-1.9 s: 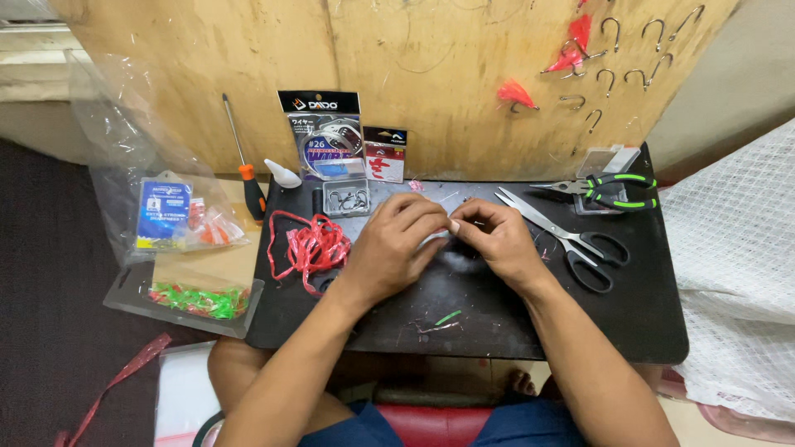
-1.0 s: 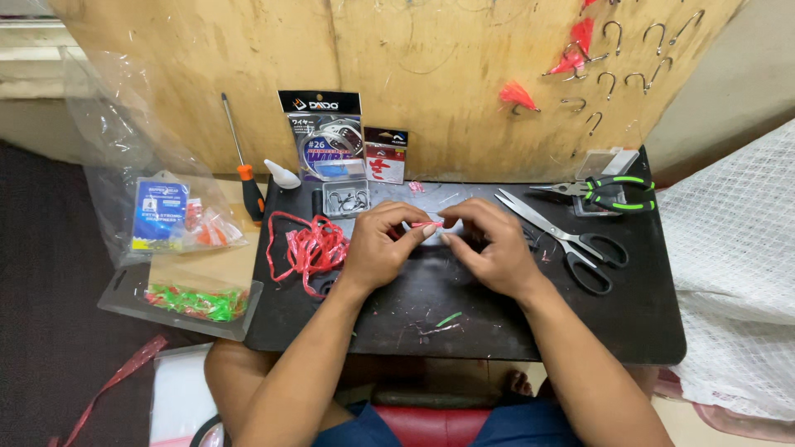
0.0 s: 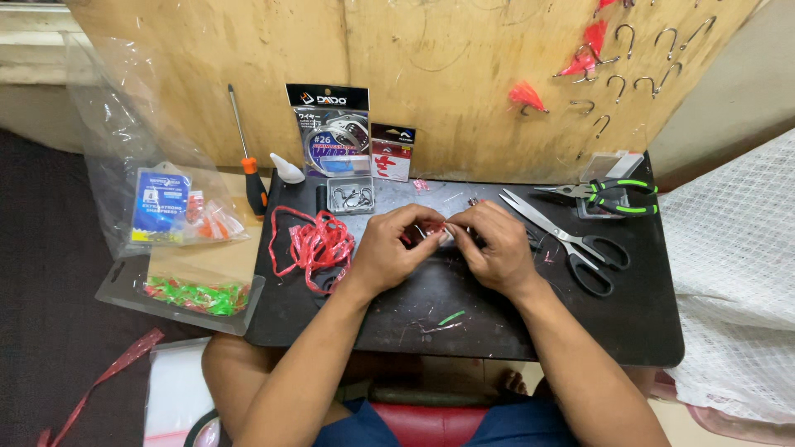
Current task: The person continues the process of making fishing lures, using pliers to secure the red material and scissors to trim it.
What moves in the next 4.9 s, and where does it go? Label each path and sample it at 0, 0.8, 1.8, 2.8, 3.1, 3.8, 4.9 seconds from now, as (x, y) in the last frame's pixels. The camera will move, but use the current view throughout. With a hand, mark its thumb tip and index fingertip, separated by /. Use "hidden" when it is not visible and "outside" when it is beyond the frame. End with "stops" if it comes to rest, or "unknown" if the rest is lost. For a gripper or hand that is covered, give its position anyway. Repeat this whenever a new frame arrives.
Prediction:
small fishing hook lure with red material and thin line: (443, 228) (442, 229) (439, 231) (438, 238) (437, 236) (438, 234) (421, 210)
small black-handled pliers: (533, 237) (533, 237) (533, 237) (533, 237) (533, 237) (533, 237) (488, 217)
left hand: (446, 236)/(445, 220) (439, 231)/(442, 221) (432, 231)/(437, 233) (435, 242)/(435, 242) (432, 236)/(436, 236) (437, 232)/(437, 235) (418, 209)/(418, 213)
right hand: (448, 225)/(444, 224) (445, 228)/(443, 229) (452, 228)/(445, 233) (443, 238)/(441, 240) (443, 237)/(441, 237) (443, 238)/(440, 234) (490, 221)/(488, 218)

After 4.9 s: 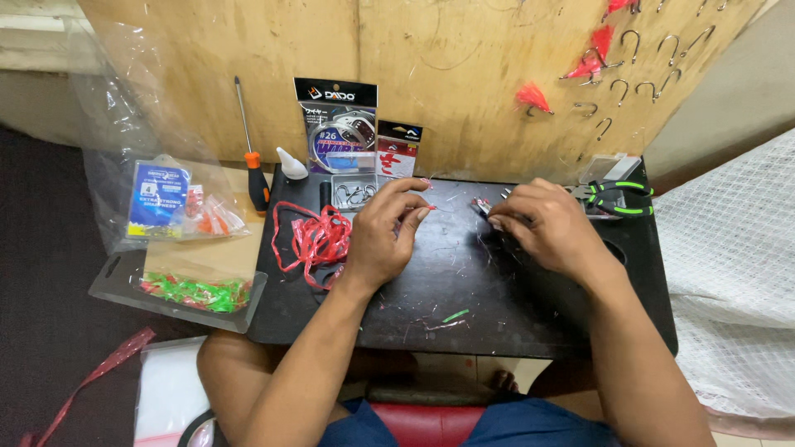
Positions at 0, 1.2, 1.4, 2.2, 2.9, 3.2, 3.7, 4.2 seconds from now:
small fishing hook lure with red material and thin line: (430, 207) (466, 241) (454, 228) (407, 199) (434, 211) (429, 210) (411, 200) (402, 201)
short red ribbon scrap: hidden (397, 228) (399, 229) (407, 234) hidden hidden hidden (421, 246)
small black-handled pliers: (492, 216) (491, 247) (485, 250) (502, 217) (506, 213) stops
left hand: (427, 206)/(426, 210) (464, 240)/(466, 239) (453, 225)/(456, 228) (402, 195)/(409, 196) (432, 208)/(437, 210) (427, 211)/(431, 212) (406, 200)/(412, 199) (397, 199)/(401, 196)
right hand: (494, 220)/(493, 216) (469, 197)/(462, 199) (475, 179)/(468, 175) (513, 217)/(522, 208) (485, 191)/(480, 186) (503, 182)/(501, 176) (514, 179)/(507, 171) (536, 167)/(531, 160)

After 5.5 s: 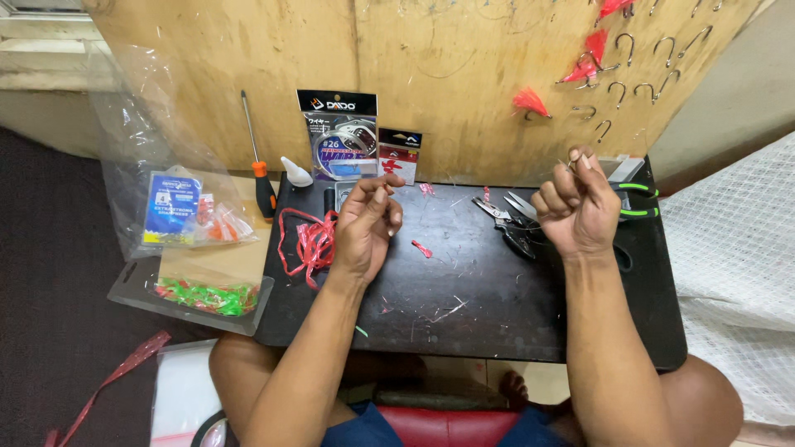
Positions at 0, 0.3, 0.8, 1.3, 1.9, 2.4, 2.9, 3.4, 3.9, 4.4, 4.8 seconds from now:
small fishing hook lure with red material and thin line: (386, 189) (414, 205) (460, 259) (446, 234) (439, 237) (437, 231) (437, 229) (424, 219) (429, 223) (451, 239) (449, 233)
short red ribbon scrap: (422, 248) (422, 249) hidden hidden (428, 252) (428, 250) (430, 251) (426, 248) (422, 260) (419, 270) (419, 270)
left hand: (383, 188)/(387, 186) (412, 203)/(414, 204) (459, 256)/(463, 257) (445, 232)/(449, 230) (436, 236)/(438, 237) (432, 230)/(434, 232) (433, 225)/(436, 228) (419, 213)/(425, 215) (423, 219)/(429, 219) (450, 239)/(451, 238) (445, 236)/(448, 235)
right hand: (580, 162)/(577, 155) (575, 164)/(571, 156) (534, 175)/(527, 170) (513, 187)/(504, 182) (521, 187)/(510, 177) (492, 224)/(511, 189) (462, 231)/(465, 230) (460, 236)/(478, 243) (469, 228)/(470, 223) (514, 206)/(508, 195) (450, 234)/(447, 220)

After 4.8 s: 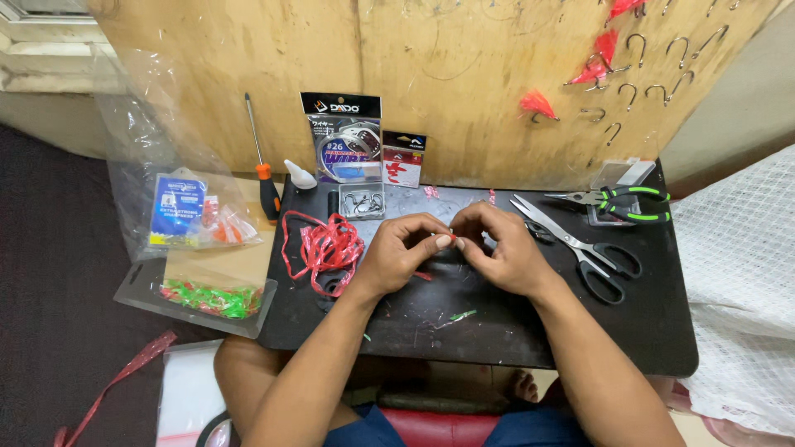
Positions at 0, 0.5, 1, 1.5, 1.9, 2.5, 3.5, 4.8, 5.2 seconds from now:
small fishing hook lure with red material and thin line: (452, 237) (425, 218) (450, 236) (429, 215) (433, 219) (436, 220) (447, 225) (434, 214) (430, 214)
left hand: (448, 240)/(451, 239) (421, 213)/(428, 213) (449, 239)/(451, 237) (426, 216)/(432, 216) (429, 217)/(433, 218) (433, 220)/(437, 220) (443, 225)/(445, 228) (432, 217)/(433, 213) (426, 215)/(428, 213)
right hand: (453, 238)/(450, 224) (457, 225)/(451, 222) (453, 241)/(449, 226) (473, 213)/(477, 217) (450, 229)/(454, 237) (449, 227)/(454, 234) (457, 213)/(454, 212) (423, 261)/(430, 265) (422, 266)/(431, 270)

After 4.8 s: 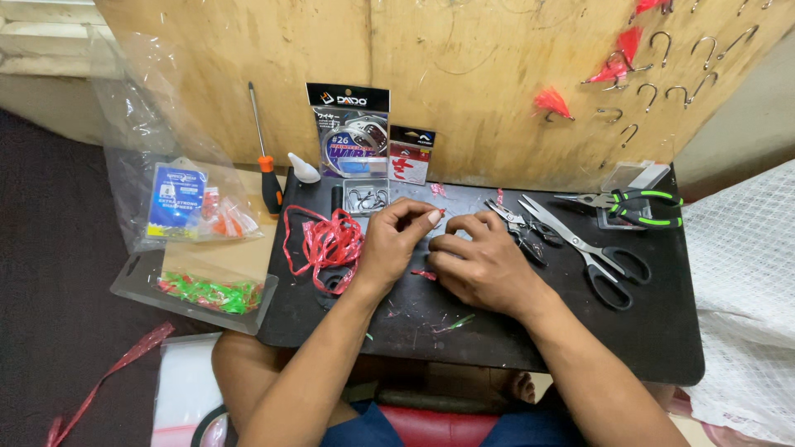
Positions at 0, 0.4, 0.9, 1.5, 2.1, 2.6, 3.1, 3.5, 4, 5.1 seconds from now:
small fishing hook lure with red material and thin line: (441, 212) (437, 212) (433, 210) (449, 224) (453, 226) (454, 225) (451, 223) (452, 230) (445, 218) (454, 231)
left hand: (440, 215)/(440, 211) (434, 213)/(435, 211) (429, 210)/(431, 209) (449, 221)/(448, 223) (451, 223)/(449, 224) (449, 223)/(448, 224) (447, 226)/(446, 227) (449, 231)/(448, 235) (443, 219)/(444, 222) (454, 237)/(453, 235)
right hand: (430, 261)/(437, 264) (429, 266)/(437, 269) (431, 258)/(441, 262) (456, 233)/(458, 206) (458, 229)/(465, 224) (480, 234)/(473, 209) (454, 235)/(453, 221) (460, 230)/(454, 226) (448, 238)/(453, 228) (463, 230)/(460, 229)

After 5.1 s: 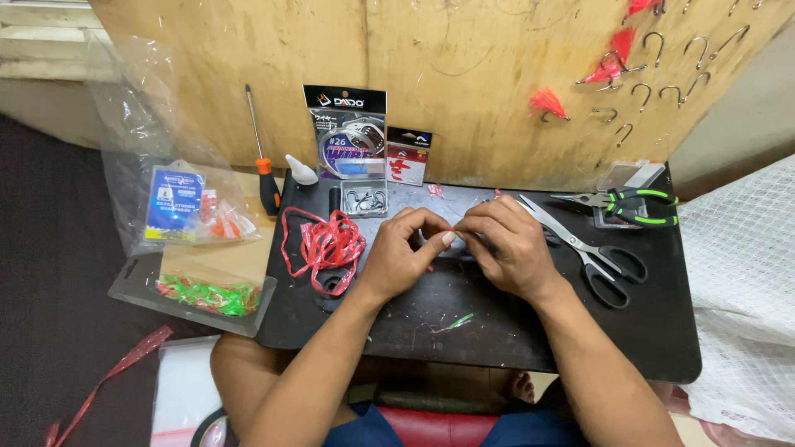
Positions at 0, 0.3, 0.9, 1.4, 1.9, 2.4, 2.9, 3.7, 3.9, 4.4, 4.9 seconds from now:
left hand: (452, 237)/(451, 235) (457, 239)/(451, 226) (442, 222)/(441, 227) (452, 234)/(448, 224) (445, 230)/(444, 228) (444, 229)/(444, 229) (444, 229)/(445, 229) (438, 231)/(448, 228) (447, 232)/(451, 231) stops

